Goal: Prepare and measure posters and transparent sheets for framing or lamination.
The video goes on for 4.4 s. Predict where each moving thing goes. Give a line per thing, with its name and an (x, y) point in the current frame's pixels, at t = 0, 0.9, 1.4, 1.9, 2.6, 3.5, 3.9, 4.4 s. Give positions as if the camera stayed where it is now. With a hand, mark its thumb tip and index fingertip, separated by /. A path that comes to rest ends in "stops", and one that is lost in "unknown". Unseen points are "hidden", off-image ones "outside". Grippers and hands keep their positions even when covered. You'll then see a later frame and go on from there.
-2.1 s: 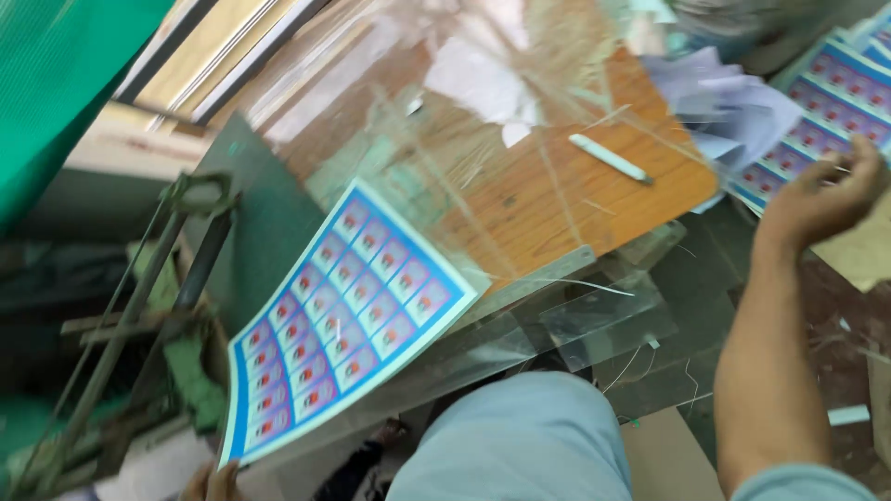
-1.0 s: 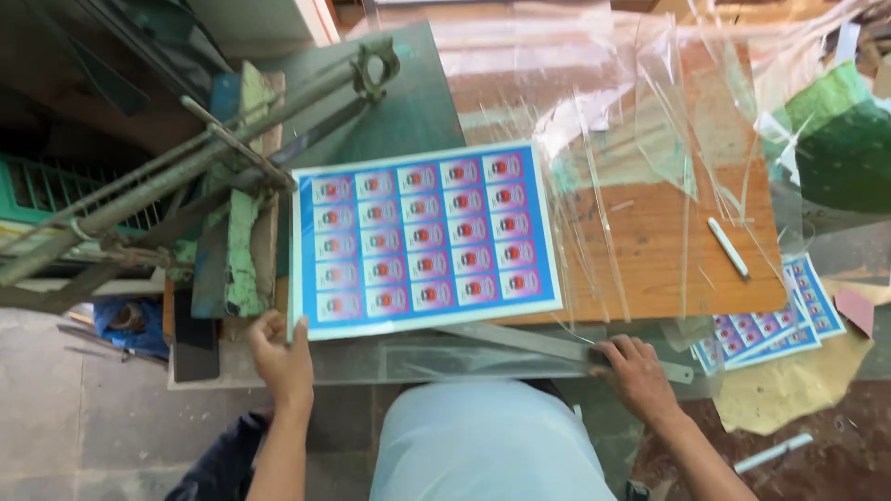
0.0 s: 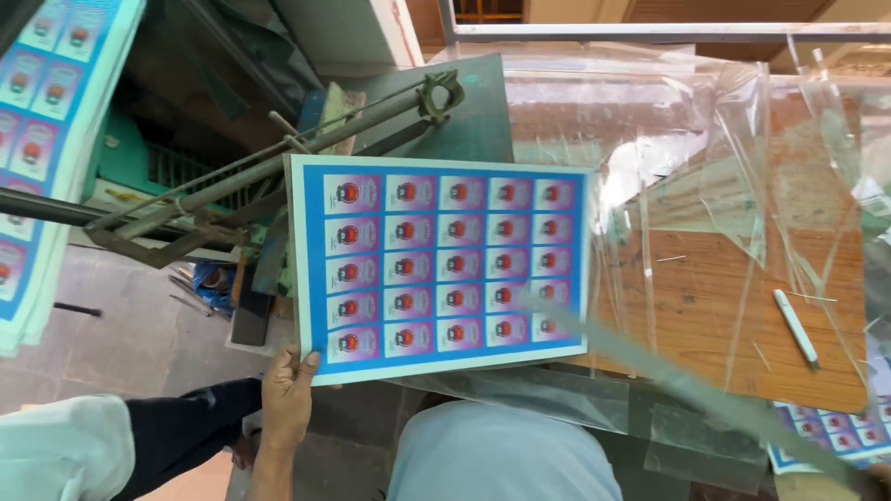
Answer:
laminated blue label sheet: (445, 267) (379, 262) (442, 287) (434, 296) (414, 293) (398, 290) stops
long steel ruler: (696, 392) (715, 219) (664, 216) (565, 251) (536, 244) (523, 241) stops
left hand: (316, 354)/(321, 351) (266, 385)/(265, 376) (351, 372)/(349, 366) (362, 389)/(333, 373) (553, 264)/(531, 198) (548, 266)/(517, 188) stops
right hand: (807, 440)/(813, 440) (716, 337)/(744, 329) (667, 344)/(690, 335) (591, 350)/(613, 328) (588, 353)/(602, 325) (580, 357)/(588, 332) stops

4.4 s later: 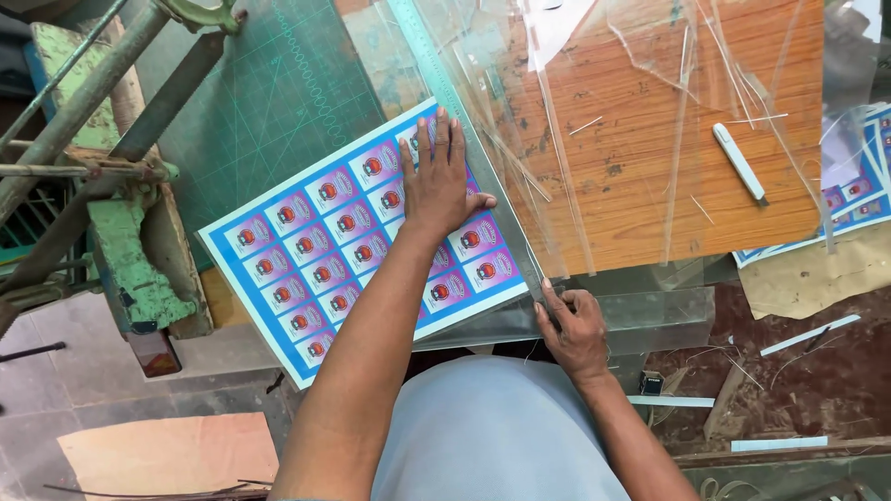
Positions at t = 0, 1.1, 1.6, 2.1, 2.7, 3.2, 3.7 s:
white utility knife: (739, 163) (725, 200) (584, 198) (475, 122) (443, 119) (393, 105) (400, 113)
left hand: (497, 207)/(453, 120) (488, 229)/(450, 115) (484, 229)/(448, 112) (478, 225)/(443, 107) (461, 207)/(428, 113) (443, 229)/(416, 116) (442, 220)/(414, 107)
right hand: (539, 307)/(544, 281) (716, 216)/(749, 215) (601, 184)/(581, 176) (492, 128)/(478, 129) (464, 132)/(472, 92) (423, 123)/(421, 89) (430, 137)/(429, 104)

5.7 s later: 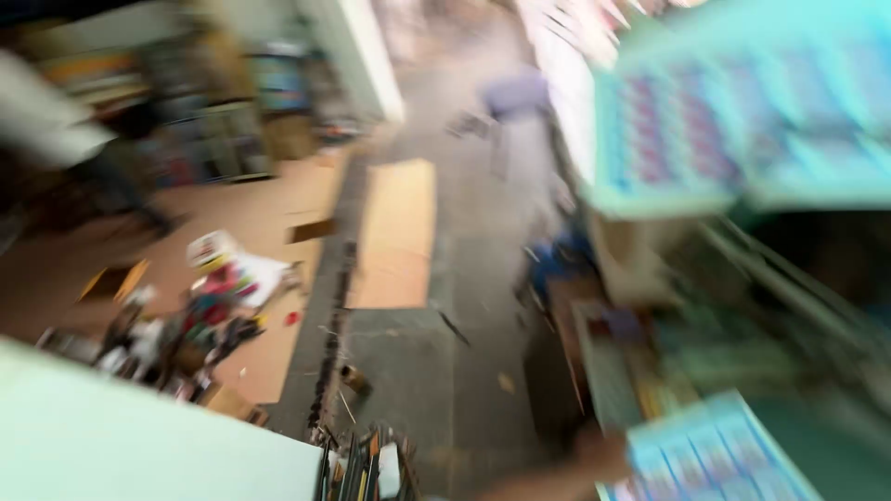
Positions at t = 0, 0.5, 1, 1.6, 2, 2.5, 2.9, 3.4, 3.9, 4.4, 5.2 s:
laminated blue label sheet: (710, 462) (709, 427) (708, 381) (733, 333) (711, 356) (837, 496) (779, 474) (806, 489) (766, 463) (773, 418) (773, 418)
left hand: (638, 468)/(617, 418) (533, 368)/(527, 357) (507, 337)/(497, 343) (560, 333)/(563, 322) (553, 353)/(556, 338) (774, 314)/(769, 306) outside outside outside outside outside

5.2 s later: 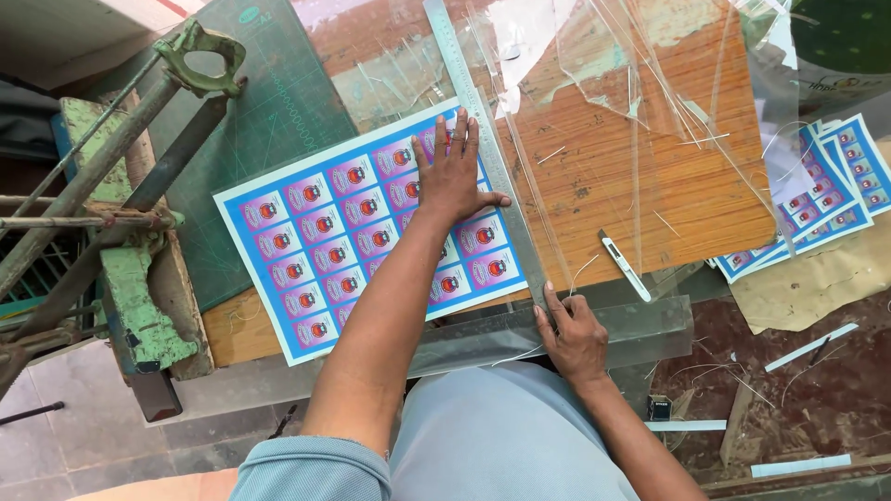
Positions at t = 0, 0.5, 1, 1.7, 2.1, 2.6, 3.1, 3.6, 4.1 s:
white utility knife: (625, 267) (625, 267) (625, 267) (625, 267) (610, 260) (530, 170) (493, 92) (493, 89) (527, 221)
left hand: (511, 211)/(471, 123) (512, 212)/(473, 120) (512, 210)/(475, 120) (510, 216)/(474, 118) (511, 218)/(475, 113) (506, 222)/(479, 115) (502, 218)/(480, 110) (500, 216)/(478, 106) (508, 211)/(479, 98)
right hand: (537, 312)/(547, 284) (537, 313)/(546, 284) (537, 315)/(546, 284) (562, 298)/(572, 270) (615, 276)/(629, 264) (530, 178)/(532, 141) (490, 115)/(496, 85) (487, 112)/(491, 86) (528, 243)/(526, 215)

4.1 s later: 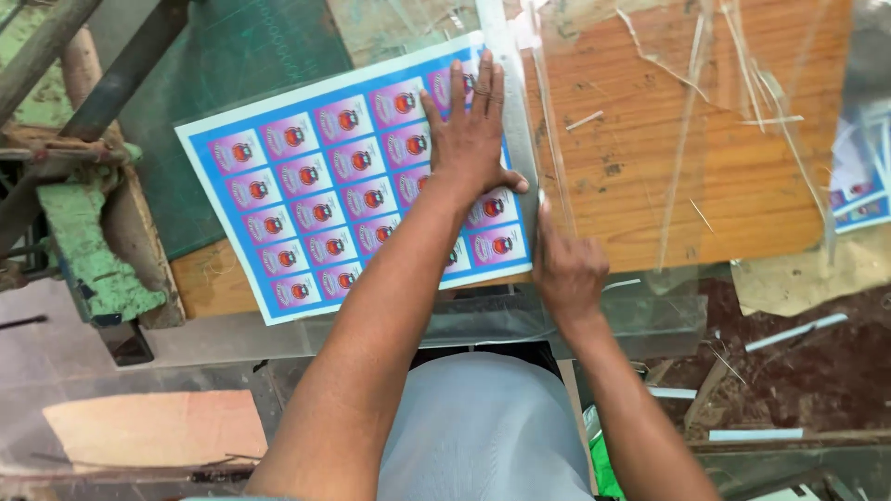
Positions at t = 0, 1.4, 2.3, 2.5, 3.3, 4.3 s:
laminated blue label sheet: (365, 192) (375, 203) (309, 217) (36, 207) (389, 203) (375, 179)
long steel ruler: (521, 160) (480, 211) (525, 206) (542, 163) (518, 121) (423, 94)
white utility knife: (543, 206) (505, 342) (541, 322) (551, 333) (544, 319) (512, 274)
left hand: (522, 194)/(497, 63) (265, 305)/(218, 313) (205, 284)/(192, 274) outside (274, 148)/(270, 145) (430, 109)/(366, 11)
right hand: (543, 231)/(544, 201) (492, 346)/(509, 336) (528, 326)/(534, 310) (540, 329)/(554, 305) (528, 305)/(553, 274) (503, 269)/(513, 240)

